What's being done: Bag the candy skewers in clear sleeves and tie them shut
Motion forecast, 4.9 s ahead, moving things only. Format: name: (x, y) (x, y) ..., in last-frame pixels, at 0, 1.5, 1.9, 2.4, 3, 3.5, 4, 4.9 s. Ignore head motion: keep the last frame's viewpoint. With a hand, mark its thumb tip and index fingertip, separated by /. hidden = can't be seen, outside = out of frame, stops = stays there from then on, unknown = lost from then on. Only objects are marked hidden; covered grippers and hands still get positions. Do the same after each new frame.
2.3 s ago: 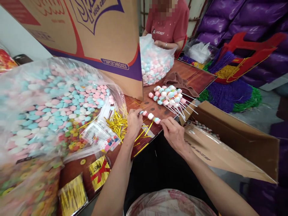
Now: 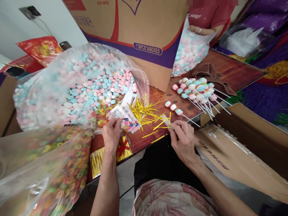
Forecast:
marshmallow candy skewer: (176, 110) (176, 110) (178, 108) (180, 118) (176, 123) (173, 122) (174, 123) (172, 124)
clear printed candy sleeve: (124, 120) (161, 118) (154, 113) (151, 112) (155, 116) stops
left hand: (122, 119)/(123, 120) (159, 113)/(155, 115) (149, 108)/(148, 112) (148, 107)/(148, 112) (153, 108)/(152, 111) (148, 109)/(147, 113) (151, 108)/(152, 113) (151, 109)/(150, 114)
right hand: (171, 127)/(168, 126) (180, 115)/(179, 127) (187, 113)/(185, 115) (193, 125)/(190, 125) (189, 128)/(185, 129) (187, 130)/(182, 130) (189, 128)/(183, 128) (187, 131)/(181, 132)

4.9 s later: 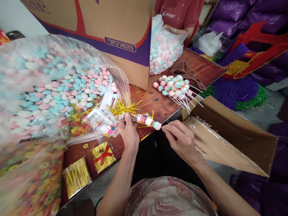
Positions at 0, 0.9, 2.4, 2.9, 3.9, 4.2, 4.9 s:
marshmallow candy skewer: (153, 124) (151, 124) (145, 122) (141, 119) (135, 112) (130, 117) (125, 120)
clear printed candy sleeve: (134, 118) (137, 114) (140, 118) (138, 116) (134, 109) (127, 114) (124, 116)
left hand: (130, 111)/(131, 116) (141, 114)/(144, 115) (145, 113)/(148, 116) (138, 110)/(145, 114) (147, 118)/(151, 117) unknown
right hand: (167, 129)/(161, 130) (161, 130)/(157, 132) (155, 129)/(152, 132) (152, 130)/(149, 135) (146, 130)/(148, 139) (141, 127)/(144, 136) (149, 123)/(148, 126)

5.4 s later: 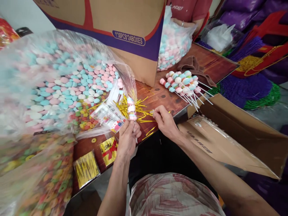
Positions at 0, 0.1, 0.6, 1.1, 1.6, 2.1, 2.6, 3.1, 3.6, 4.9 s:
marshmallow candy skewer: (132, 113) (134, 112) (130, 111) (138, 111) (141, 109) (149, 109) (156, 112) (154, 111) (156, 108) hidden
clear printed candy sleeve: (132, 109) (134, 109) (130, 107) (138, 107) (141, 105) (151, 105) (157, 107) (155, 107) (157, 104) hidden
gold twist tie: hidden hidden hidden (135, 121) (143, 119) (148, 118) (154, 121) (155, 121) (160, 115) hidden
left hand: (137, 119)/(135, 123) (138, 118)/(135, 123) (132, 118)/(130, 120) (138, 119)/(134, 119) (143, 117)/(139, 120) (148, 116)/(145, 120) (156, 118)/(153, 122) (154, 117)/(152, 121) (158, 117)/(156, 117) unknown
right hand: (154, 114)/(154, 117) (152, 116)/(152, 118) (150, 119)/(148, 121) (143, 119)/(143, 122) (148, 118)/(148, 120) (150, 117)/(153, 121) (157, 118)/(159, 121) (156, 120)/(159, 122) (162, 120)/(155, 120) (205, 113)/(202, 112)

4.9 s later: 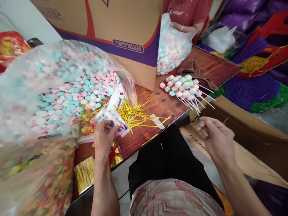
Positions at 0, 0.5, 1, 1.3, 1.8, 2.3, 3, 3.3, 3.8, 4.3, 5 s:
clear printed candy sleeve: hidden (137, 126) (159, 115) (155, 116) (146, 111) (142, 111) (146, 114) (147, 116) stops
marshmallow candy skewer: hidden hidden hidden hidden hidden (173, 114) (173, 121) (167, 123) (162, 121) (155, 120) (153, 119)
right hand: (206, 118)/(203, 117) (143, 128)/(142, 128) (163, 113)/(165, 122) (166, 110)/(167, 122) (184, 87)/(183, 89) (191, 120)/(188, 122) (195, 129)/(190, 129) (187, 130)/(184, 131) (180, 132)/(176, 134) (170, 130)/(166, 132) (166, 127)/(161, 129)

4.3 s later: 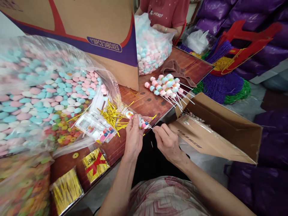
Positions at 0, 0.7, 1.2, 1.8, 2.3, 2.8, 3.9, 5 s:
clear printed candy sleeve: (135, 118) (134, 117) (130, 112) (114, 121) (107, 119) (123, 115) (142, 115) (139, 110)
marshmallow candy skewer: (140, 121) (138, 120) (133, 115) (116, 125) (107, 124) (123, 119) (141, 119) (139, 115)
gold twist tie: hidden hidden hidden hidden (126, 133) (121, 131) (138, 130) (140, 125)
left hand: (139, 114)/(143, 117) (139, 114)/(143, 118) (144, 120)/(149, 120) (120, 134)/(120, 141) (110, 132)/(109, 134) (125, 128)/(121, 128) (139, 128)/(137, 132) (141, 124)/(139, 124)
right hand: (156, 130)/(153, 133) (152, 128)/(147, 130) (145, 131)/(146, 139) (129, 142)/(132, 154) (136, 131)/(133, 134) (132, 131)/(132, 134) (139, 129)/(145, 131) (144, 126)/(140, 127)

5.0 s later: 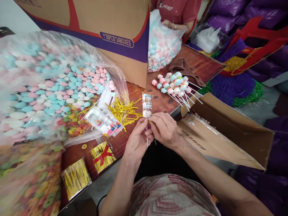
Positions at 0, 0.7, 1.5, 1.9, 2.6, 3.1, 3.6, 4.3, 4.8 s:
clear printed candy sleeve: (147, 106) (134, 121) (162, 112) hidden hidden hidden hidden hidden hidden
marshmallow candy skewer: (147, 110) (140, 123) (164, 116) (202, 123) hidden hidden hidden hidden hidden
gold twist tie: (148, 120) (152, 124) (168, 126) hidden hidden hidden hidden hidden hidden
clear printed candy sleeve: hidden hidden hidden (104, 121) (148, 118) (145, 118) (143, 111) (132, 109) (130, 110)
marshmallow candy skewer: hidden hidden hidden hidden hidden hidden hidden (160, 95) (159, 115)
left hand: (148, 119)/(146, 120) (132, 112)/(148, 121) (153, 124)/(155, 119) (107, 123)/(105, 124) (141, 119)/(146, 127) (144, 113)/(141, 117) (138, 108)/(132, 113) (122, 106)/(124, 110) (122, 107)/(123, 110)
right hand: (151, 121)/(147, 122) (157, 120)/(156, 126) (172, 129)/(171, 131) (198, 113)/(196, 111) (149, 114)/(150, 118) (157, 112)/(161, 124) (164, 102)/(165, 110) (169, 104)/(167, 107) (172, 121)/(171, 125)

